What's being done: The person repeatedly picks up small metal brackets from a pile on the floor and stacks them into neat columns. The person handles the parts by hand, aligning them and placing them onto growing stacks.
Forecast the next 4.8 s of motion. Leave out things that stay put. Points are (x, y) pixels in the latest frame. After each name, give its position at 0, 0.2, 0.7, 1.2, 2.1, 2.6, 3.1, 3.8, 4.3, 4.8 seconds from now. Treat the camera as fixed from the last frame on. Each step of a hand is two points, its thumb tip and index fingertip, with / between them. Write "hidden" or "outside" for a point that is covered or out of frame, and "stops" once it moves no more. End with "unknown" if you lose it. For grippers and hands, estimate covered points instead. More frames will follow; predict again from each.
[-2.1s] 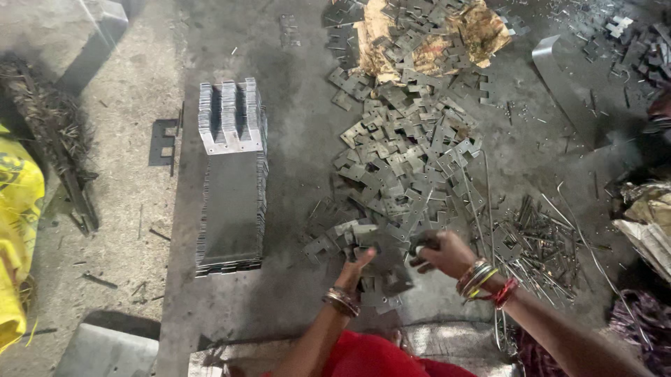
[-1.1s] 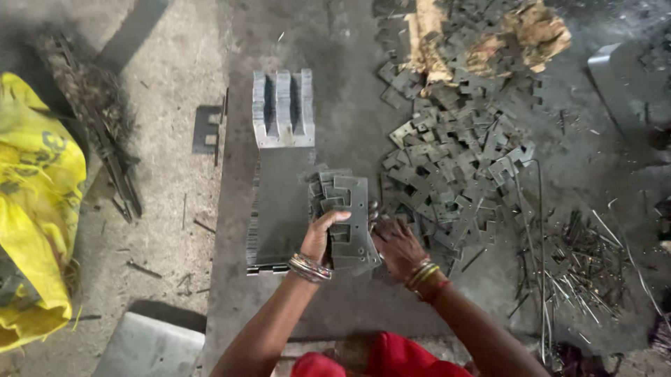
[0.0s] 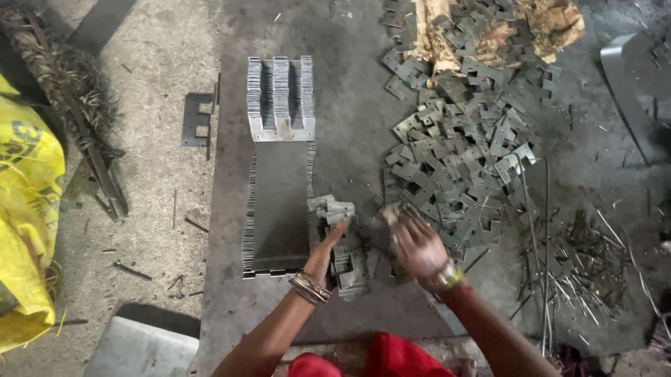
first bunch of E-shaped metal plates: (340, 246) (350, 250) (349, 247) (351, 248) (350, 252) (359, 254) (356, 247) (355, 253) (348, 251) (354, 248)
left hand: (339, 223)/(353, 220) (337, 220)/(355, 221) (352, 235)/(356, 229) (346, 234)/(358, 232) (338, 233)/(344, 229) (356, 241)/(370, 243) (339, 228)/(363, 238) (343, 239)/(354, 239) (337, 235)/(356, 242) (338, 230)/(360, 237)
right hand: (400, 235)/(398, 219) (396, 244)/(397, 219) (409, 236)/(409, 223) (407, 235)/(413, 218) (415, 243)/(411, 230) (401, 238)/(401, 227) (399, 247)/(409, 237) (407, 252)/(406, 241) (384, 276)/(400, 261) (400, 241)/(398, 222)

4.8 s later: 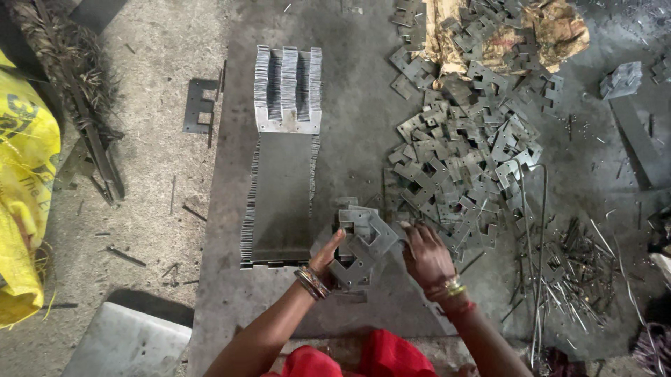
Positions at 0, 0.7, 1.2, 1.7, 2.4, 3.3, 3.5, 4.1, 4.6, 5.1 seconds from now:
first bunch of E-shaped metal plates: (356, 247) (356, 239) (332, 237) (310, 222) (288, 229) (282, 219) (283, 225) (285, 99) (273, 97) (273, 97)
left hand: (341, 228)/(363, 237) (350, 240)/(357, 241) (334, 234)/(336, 221) (284, 241)/(292, 214) (242, 192)/(238, 196) (242, 201)/(244, 194) (248, 205)/(251, 196) (292, 217)/(252, 187) (295, 221)/(259, 189) (291, 285)/(288, 249)
right hand: (403, 243)/(402, 224) (409, 248)/(411, 236) (367, 239)/(370, 227) (316, 250)/(336, 195) (301, 241)/(313, 191) (287, 242)/(299, 193) (282, 244)/(283, 207) (280, 149)/(276, 110) (408, 135)/(419, 94) (528, 267)/(533, 255)

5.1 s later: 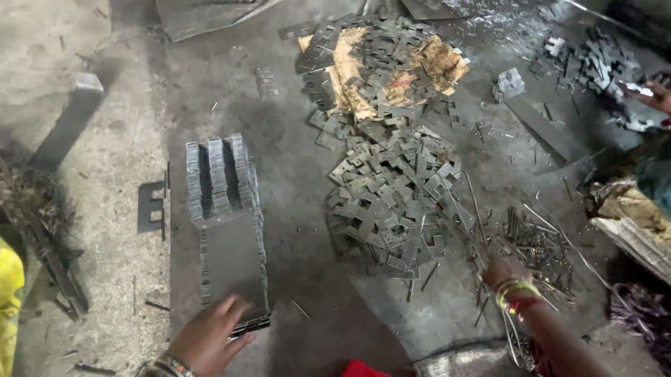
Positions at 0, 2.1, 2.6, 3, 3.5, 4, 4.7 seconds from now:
long U-shaped metal wire: (488, 262) (451, 214) (463, 257) (488, 193) (445, 253) (514, 250) (504, 251)
right hand: (484, 268)/(488, 256) (442, 229)/(449, 222) (456, 290)/(462, 279) (483, 201)/(489, 199) (454, 299)/(458, 280) (505, 282)/(514, 269) (378, 291)/(372, 259)

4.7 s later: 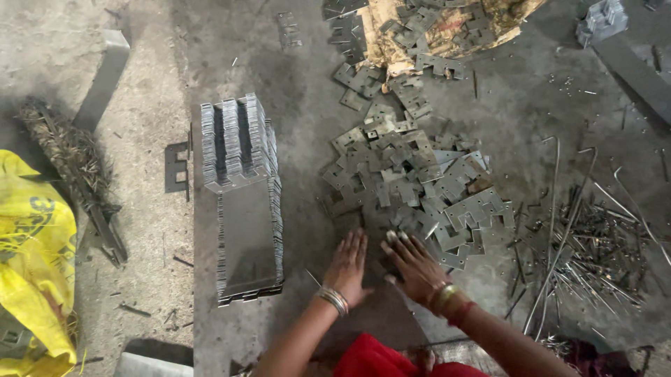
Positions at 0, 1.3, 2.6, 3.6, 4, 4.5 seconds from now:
second bunch of E-shaped metal plates: hidden (335, 237) (337, 272) (337, 271) (335, 277) (336, 278)
left hand: (376, 291)/(362, 234) (333, 228)/(325, 225) (309, 255)/(333, 255) (299, 258)/(326, 253) (301, 257)/(334, 252) (300, 258)/(335, 255)
right hand: (389, 276)/(384, 242) (370, 212)/(361, 199) (362, 254)/(373, 230) (388, 279)/(383, 257) (395, 269)/(385, 256) (417, 260)/(392, 241)

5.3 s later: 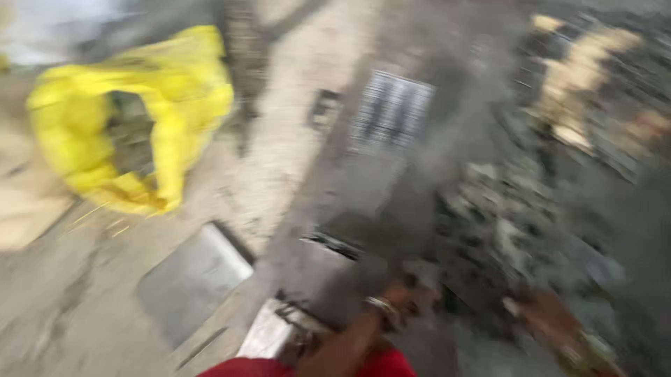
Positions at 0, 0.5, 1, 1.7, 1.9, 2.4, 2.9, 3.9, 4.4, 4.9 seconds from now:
second bunch of E-shaped metal plates: (419, 288) (441, 277) (411, 278) (422, 275) (428, 283) (448, 280) (449, 283) (446, 276) (449, 287) (450, 292)
left hand: (431, 285)/(420, 279) (436, 294)/(416, 280) (430, 285)/(413, 272) (434, 273)/(422, 273) (429, 257)/(421, 262) (446, 267)/(452, 280) (439, 258)/(456, 274) (443, 261)/(451, 273) (447, 265)/(452, 270) (446, 267)/(453, 277)
right hand: (504, 296)/(510, 300) (422, 206)/(409, 184) (544, 288)/(547, 271) (491, 305)/(504, 282) (505, 298)/(502, 277) (500, 315)/(500, 294) (506, 283)/(516, 264) (520, 283)/(541, 275) (508, 306)/(543, 295) (518, 306)/(522, 298)

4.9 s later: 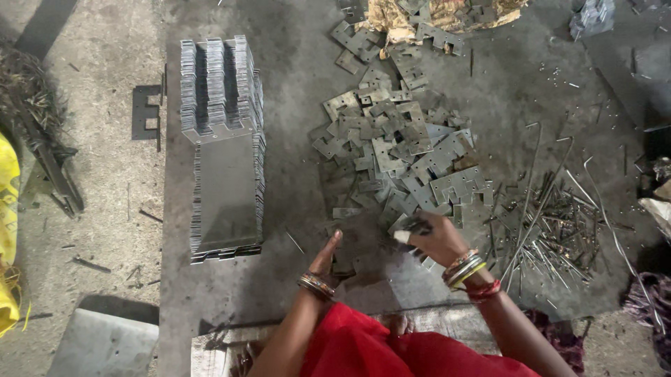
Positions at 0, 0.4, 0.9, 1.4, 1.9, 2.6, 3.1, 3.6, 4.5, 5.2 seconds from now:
single E-shaped metal plate: (456, 185) (456, 185) (459, 186) (433, 197) (412, 195) hidden hidden hidden hidden hidden
left hand: (338, 233)/(352, 235) (343, 235)/(353, 235) (349, 237)/(363, 244) (359, 243)/(361, 236) (363, 243)/(364, 238) (331, 232)/(343, 232) (337, 236)/(350, 245) (321, 232)/(345, 235) (330, 237)/(348, 238) (353, 243)/(361, 245)
right hand: (406, 235)/(407, 225) (417, 248)/(425, 230) (460, 205)/(449, 182) (445, 218)/(443, 201) (429, 202)/(430, 188) (417, 227)/(401, 210) (396, 220)/(395, 214) (411, 223)/(392, 215) (418, 234)/(420, 213) (480, 207)/(474, 183)

